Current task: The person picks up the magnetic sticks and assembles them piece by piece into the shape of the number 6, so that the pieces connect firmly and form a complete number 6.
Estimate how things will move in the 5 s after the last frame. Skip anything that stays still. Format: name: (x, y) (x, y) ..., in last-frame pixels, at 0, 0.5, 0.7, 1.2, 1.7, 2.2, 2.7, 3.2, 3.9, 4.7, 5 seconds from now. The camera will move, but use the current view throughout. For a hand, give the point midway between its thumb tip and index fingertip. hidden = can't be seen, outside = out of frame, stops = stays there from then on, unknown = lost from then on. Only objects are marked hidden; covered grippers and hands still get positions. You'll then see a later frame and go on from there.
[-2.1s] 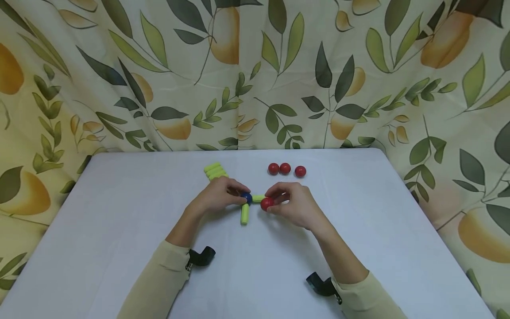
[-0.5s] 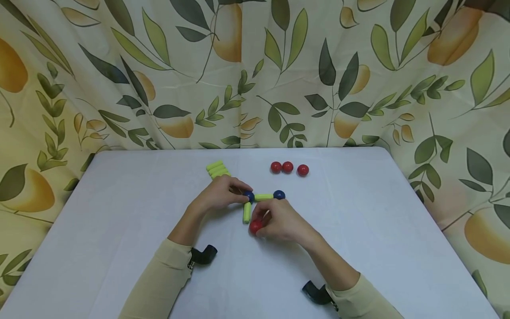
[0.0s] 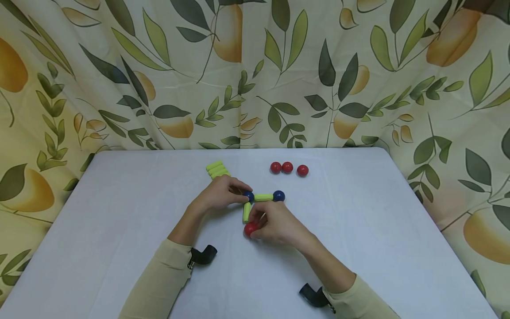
right hand: (258, 229) (256, 229) (256, 228) (256, 227) (257, 227) (257, 227) (261, 223) (270, 210) (287, 193) stops

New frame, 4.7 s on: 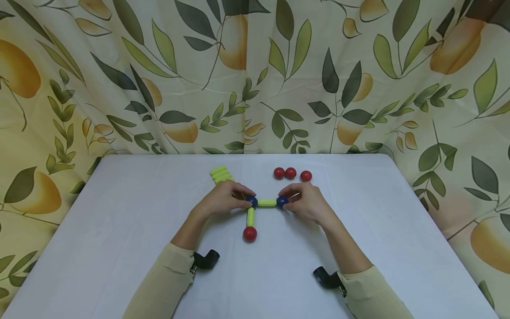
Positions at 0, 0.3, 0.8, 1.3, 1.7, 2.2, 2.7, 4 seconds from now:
lime green magnetic stick: (226, 180) (226, 180) (226, 181) (226, 182) (226, 183) (226, 183) (228, 184) (229, 204)
left hand: (262, 200) (262, 201) (248, 188) (236, 182) (237, 182) (237, 181) (238, 182) (242, 201)

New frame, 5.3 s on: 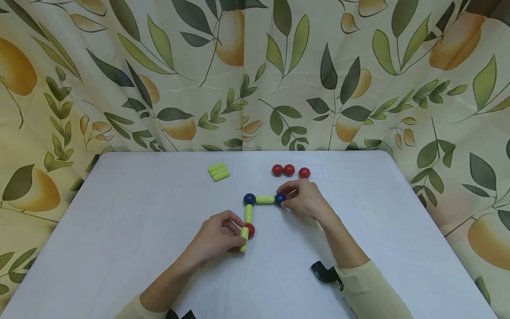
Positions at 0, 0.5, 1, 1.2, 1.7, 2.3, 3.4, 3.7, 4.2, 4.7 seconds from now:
lime green magnetic stick: (244, 239) (246, 250) stops
left hand: (253, 234) (255, 245) (255, 246) (256, 245) (256, 245) (252, 239) (260, 197) stops

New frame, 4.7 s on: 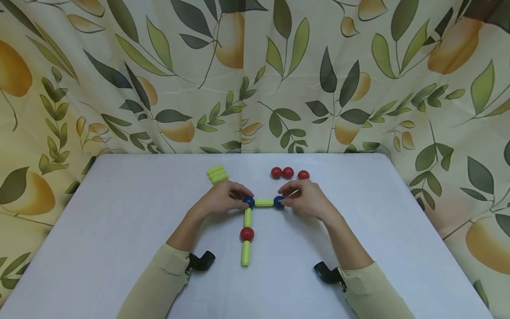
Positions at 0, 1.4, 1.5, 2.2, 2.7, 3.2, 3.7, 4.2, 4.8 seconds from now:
red magnetic ball: (304, 175) (303, 176) (303, 176) (303, 178) (302, 181) (296, 189) (286, 206) (276, 225) (267, 244)
right hand: (290, 197) (311, 174) (311, 174) (310, 176) (309, 179) (303, 188) (294, 205) (283, 225) (274, 243)

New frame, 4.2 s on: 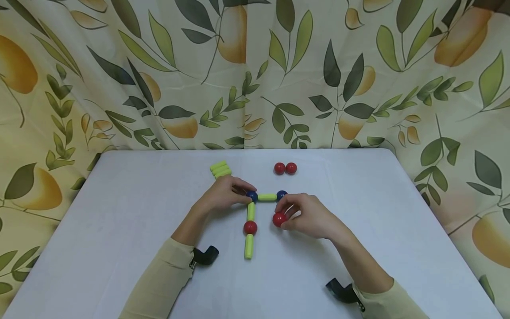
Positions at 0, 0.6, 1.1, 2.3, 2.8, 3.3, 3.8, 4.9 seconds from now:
red magnetic ball: (280, 220) (270, 238) (263, 254) (251, 267) (248, 266) stops
right hand: (287, 220) (278, 238) (271, 255) (256, 267) (256, 263) (256, 263) (257, 261) (288, 184)

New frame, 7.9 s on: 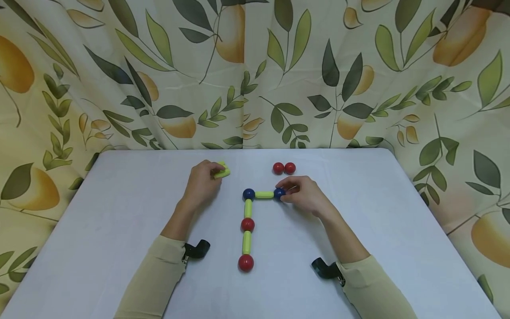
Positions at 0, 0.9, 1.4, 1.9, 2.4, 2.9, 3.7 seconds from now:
lime green magnetic stick: (222, 175) (222, 178) (222, 177) (230, 182) (245, 192) (259, 205) (268, 221)
left hand: (231, 174) (232, 177) (233, 176) (243, 181) (257, 190) (272, 203) (281, 221)

